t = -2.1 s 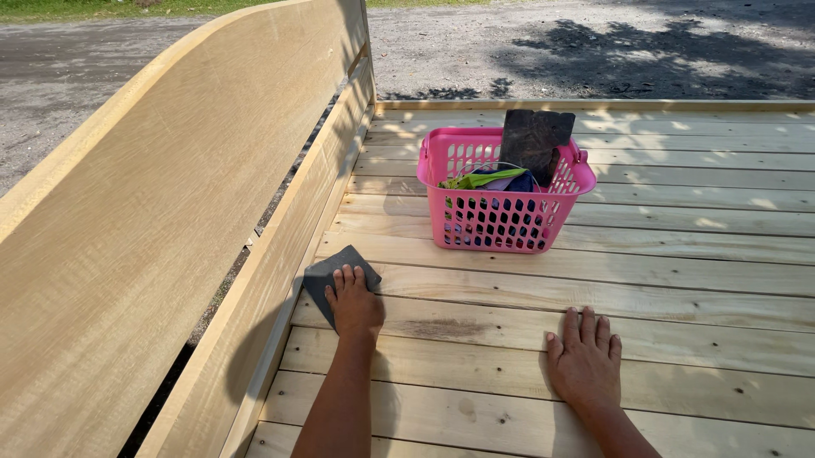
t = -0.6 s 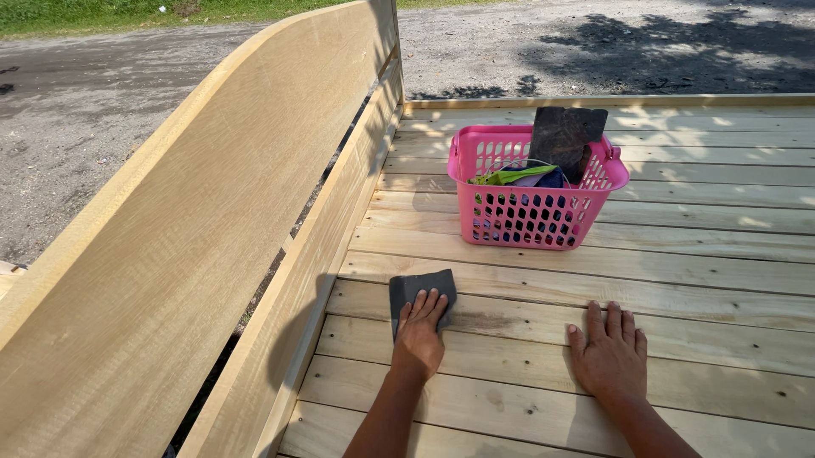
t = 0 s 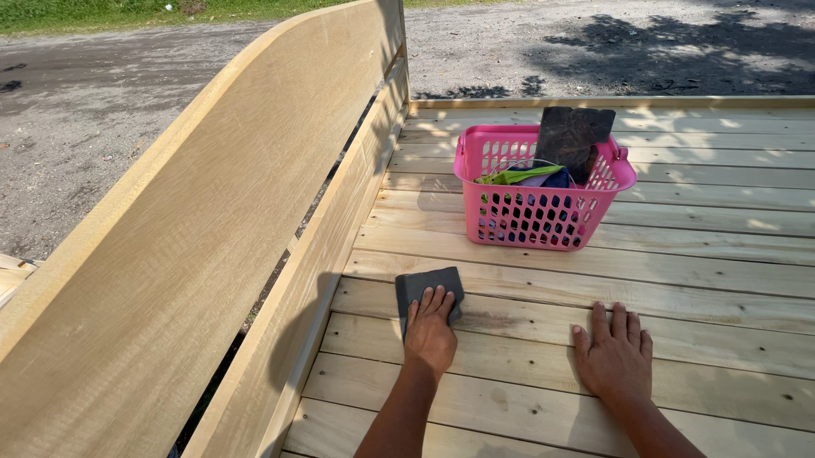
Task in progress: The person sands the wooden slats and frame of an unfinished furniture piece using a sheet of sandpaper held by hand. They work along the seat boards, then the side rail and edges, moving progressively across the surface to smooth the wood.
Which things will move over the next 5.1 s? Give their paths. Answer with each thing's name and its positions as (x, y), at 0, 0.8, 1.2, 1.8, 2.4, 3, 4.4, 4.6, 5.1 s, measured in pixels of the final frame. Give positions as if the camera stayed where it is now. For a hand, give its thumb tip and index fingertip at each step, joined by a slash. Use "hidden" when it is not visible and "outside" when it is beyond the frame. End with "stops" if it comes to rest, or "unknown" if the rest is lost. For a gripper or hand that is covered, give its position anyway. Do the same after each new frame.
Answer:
dark gray sandpaper sheet: (427, 293) (373, 289) (393, 296) (353, 320) (369, 325) (357, 325) (488, 360) (500, 372) (509, 353)
left hand: (441, 325)/(448, 294) (405, 303)/(390, 274) (420, 321)/(417, 292) (384, 356)/(376, 317) (399, 351)/(388, 314) (383, 349)/(374, 314) (492, 400)/(504, 363) (490, 413)/(499, 380) (350, 398)/(333, 371)
right hand: (577, 326)/(601, 300) (575, 325)/(599, 298) (574, 324)/(597, 298) (589, 349)/(615, 318) (610, 381)/(643, 350) (625, 385)/(656, 355) (564, 401)/(581, 364) (523, 426)/(514, 377) (540, 360)/(541, 351)

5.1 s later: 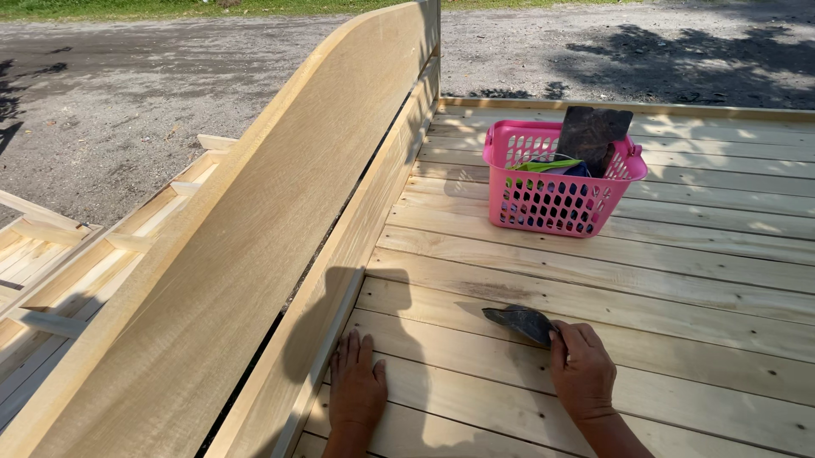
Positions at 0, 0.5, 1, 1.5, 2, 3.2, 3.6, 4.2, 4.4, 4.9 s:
dark gray sandpaper sheet: (525, 324) (500, 324) (500, 318) (516, 314) (448, 293) (470, 307) (444, 295) (442, 292) (407, 287) (406, 287)
left hand: (377, 359)/(363, 335) (415, 357)/(390, 328) (426, 351)/(399, 321) (427, 348)/(398, 320) (427, 349)/(401, 320) (411, 342)/(373, 313) (413, 342)/(379, 316) (395, 341)/(369, 309) (392, 343)/(367, 311) (382, 343)/(364, 311)
right hand: (553, 331)/(554, 324) (494, 350)/(490, 340) (489, 338)/(488, 331) (510, 332)/(506, 321) (442, 316)/(436, 311) (451, 342)/(454, 328) (418, 315)/(413, 306) (418, 316)/(412, 309) (376, 305)/(372, 296) (376, 305)/(371, 298)

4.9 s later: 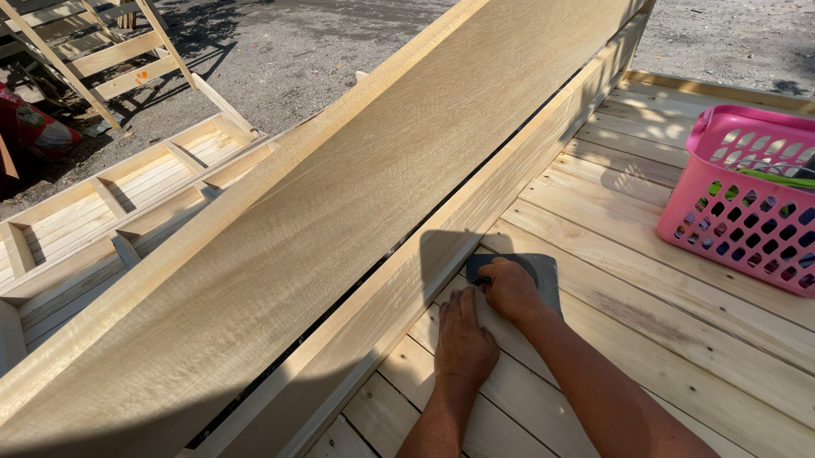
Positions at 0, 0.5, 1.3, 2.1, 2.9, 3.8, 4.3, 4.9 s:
dark gray sandpaper sheet: (522, 277) (560, 295) (535, 281) (595, 313) (555, 288) (572, 295) (650, 345) (552, 285)
left hand: (478, 327)/(469, 286) (478, 325)/(470, 286) (487, 328)/(474, 290) (490, 328)/(479, 300) (496, 324)/(485, 299) stops
right hand: (482, 285)/(478, 276) (517, 307)/(513, 297) (497, 293)/(495, 285) (546, 320)/(551, 312) (497, 287)/(492, 282) (513, 297)/(506, 295) (584, 349)/(584, 344) (487, 286)/(485, 281)

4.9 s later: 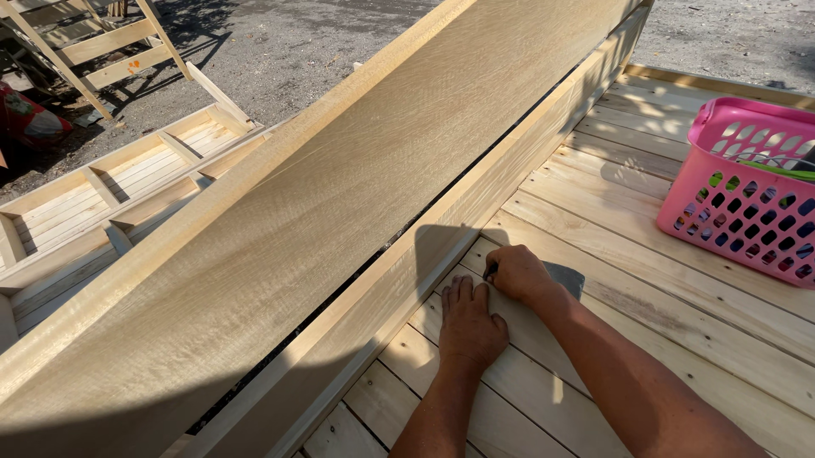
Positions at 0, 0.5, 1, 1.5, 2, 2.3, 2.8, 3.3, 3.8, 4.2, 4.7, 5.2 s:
dark gray sandpaper sheet: (551, 279) (587, 301) (575, 295) (591, 302) (597, 307) (545, 279) (611, 317) outside outside (586, 273) (700, 327) (607, 279)
left hand: (494, 317)/(483, 290) (493, 318)/(483, 292) (494, 319)/(484, 296) (493, 319)/(484, 294) (493, 317)/(481, 290) (493, 322)/(475, 271) (488, 319)/(470, 272) (673, 428)/(700, 367) outside (576, 310)/(581, 282) (693, 364)/(726, 332) (619, 314)/(632, 281)
right hand: (486, 279)/(484, 274) (535, 304)/(526, 301) (518, 298)/(513, 293) (531, 305)/(525, 302) (540, 311)/(537, 309) (488, 276)/(484, 273) (554, 322)/(549, 317) (762, 449)/(755, 435) outside outside outside (801, 445)/outside

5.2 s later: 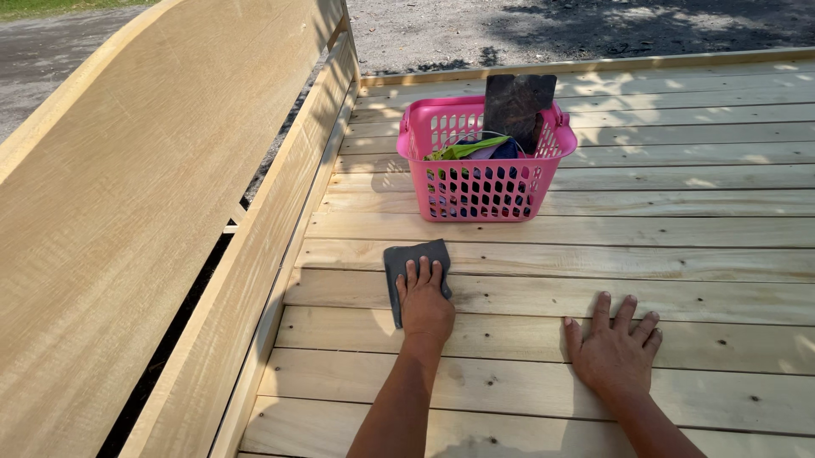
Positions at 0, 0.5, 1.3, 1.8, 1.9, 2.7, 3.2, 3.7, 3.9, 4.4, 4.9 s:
dark gray sandpaper sheet: (415, 270) (383, 274) (506, 273) (422, 270) (504, 285) (462, 284) (582, 302) (507, 320) (464, 318) (495, 316) (542, 313)
left hand: (436, 293)/(433, 262) (409, 296)/(399, 262) (524, 299)/(528, 262) (455, 292)/(445, 253) (530, 311)/(527, 274) (487, 308)/(489, 271) (603, 343)/(612, 305) (536, 348)/(531, 310) (489, 345)/(487, 303) (517, 351)/(514, 309) (561, 349)/(565, 310)
right hand: (572, 321)/(612, 294) (566, 316)/(602, 290) (571, 315)/(596, 288) (570, 314)/(595, 288) (576, 314)/(592, 289) (643, 307)/(643, 281) (643, 308)/(631, 292) (621, 306)/(618, 288) (626, 305)/(621, 288) (628, 308)/(625, 289) (632, 306)/(631, 288)

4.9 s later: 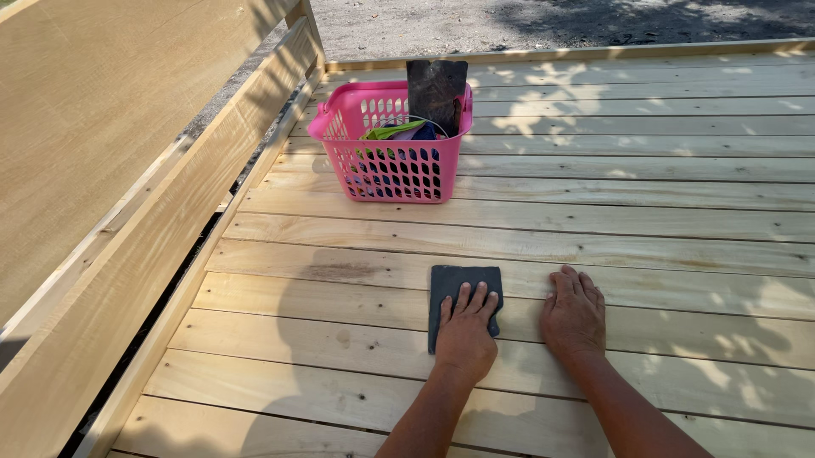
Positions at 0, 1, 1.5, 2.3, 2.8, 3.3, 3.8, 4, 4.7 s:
dark gray sandpaper sheet: (465, 295) (443, 246) (450, 218) (532, 215) (427, 205) (434, 205) (485, 206) (415, 204) (427, 206)
left hand: (477, 329)/(488, 293) (469, 268)/(465, 234) (432, 249)/(451, 236) (508, 242)/(526, 239) (413, 232)/(428, 228) (418, 232)/(431, 226) (468, 230)/(480, 229) (399, 231)/(411, 227) (414, 232)/(424, 229)
right hand: (551, 292)/(555, 274) (582, 290)/(595, 264) stops

